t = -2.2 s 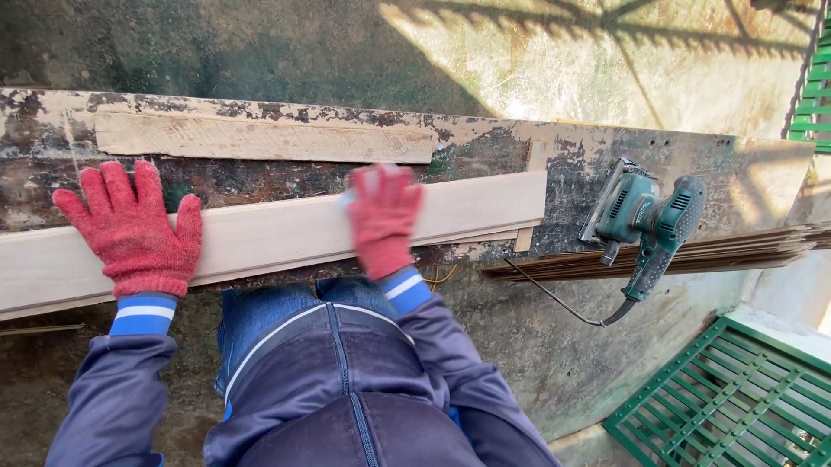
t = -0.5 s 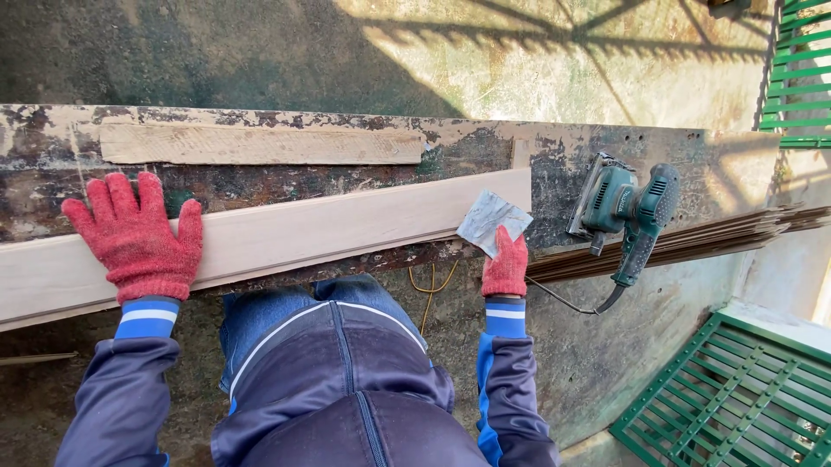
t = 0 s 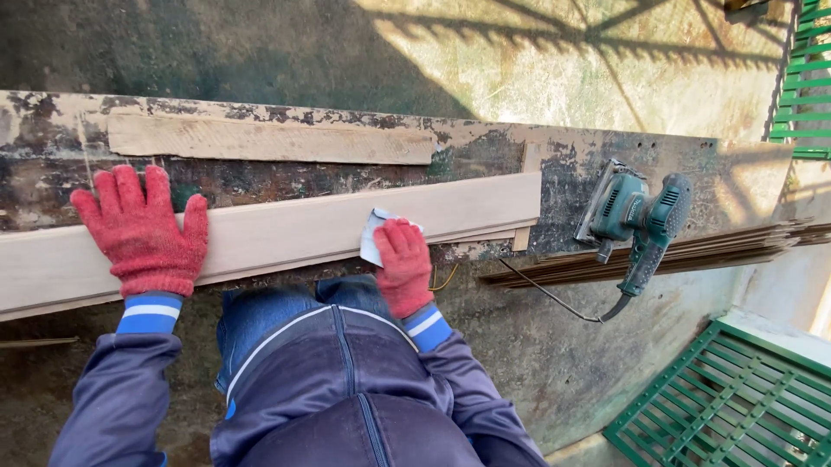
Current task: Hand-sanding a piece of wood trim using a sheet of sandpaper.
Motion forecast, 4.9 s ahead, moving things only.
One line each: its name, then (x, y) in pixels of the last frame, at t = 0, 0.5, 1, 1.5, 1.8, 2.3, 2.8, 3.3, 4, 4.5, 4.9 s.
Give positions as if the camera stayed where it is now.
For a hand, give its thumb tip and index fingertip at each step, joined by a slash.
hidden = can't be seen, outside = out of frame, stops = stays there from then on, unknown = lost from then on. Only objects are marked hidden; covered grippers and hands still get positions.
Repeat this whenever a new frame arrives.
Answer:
gray sandpaper sheet: (384, 237) (441, 216) (471, 180) (459, 228) (392, 262) (395, 234) (447, 226) (445, 202) (375, 228) (402, 223) (332, 216)
left hand: (200, 196)/(150, 164) (196, 196)/(146, 164) (198, 194)/(147, 163) (198, 200)/(154, 169) (341, 232)/(316, 189) (384, 225)/(372, 217) (174, 190)/(130, 171) (167, 182)/(120, 157) (170, 181)/(121, 155) (168, 180)/(118, 154) (168, 177)/(115, 151)
right hand: (382, 246)/(383, 224) (432, 229)/(436, 210) (456, 194)/(464, 177) (469, 239)/(473, 218) (398, 265)/(401, 226) (411, 254)/(406, 231) (446, 227)/(453, 211) (431, 211)/(433, 194) (377, 239)/(374, 210) (401, 228)/(399, 203) (339, 230)/(332, 197)

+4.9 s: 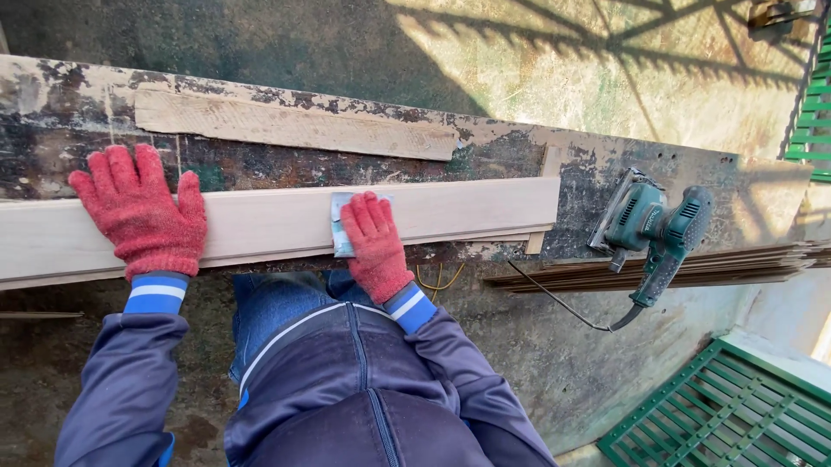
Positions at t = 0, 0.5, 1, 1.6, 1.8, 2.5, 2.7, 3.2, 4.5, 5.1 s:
gray sandpaper sheet: (351, 222) (371, 210) (429, 202) (476, 220) (386, 240) (482, 233) (372, 246) (422, 221) (503, 220) (540, 206)
left hand: (193, 176)/(142, 146) (193, 177)/(143, 150) (193, 176)/(142, 148) (194, 177)/(143, 150) (196, 180)/(145, 153) (196, 183)/(146, 152) (193, 183)/(142, 154) (192, 181)/(151, 156) (209, 178)/(170, 150) (203, 183)/(158, 157)
right hand: (357, 236)/(353, 203) (359, 222)/(370, 192) (419, 213)/(435, 187) (462, 224)/(476, 201) (383, 251)/(382, 221) (467, 234)/(476, 215) (376, 252)/(373, 225) (420, 227)/(439, 194) (491, 226)/(514, 205) (515, 208)/(541, 191)

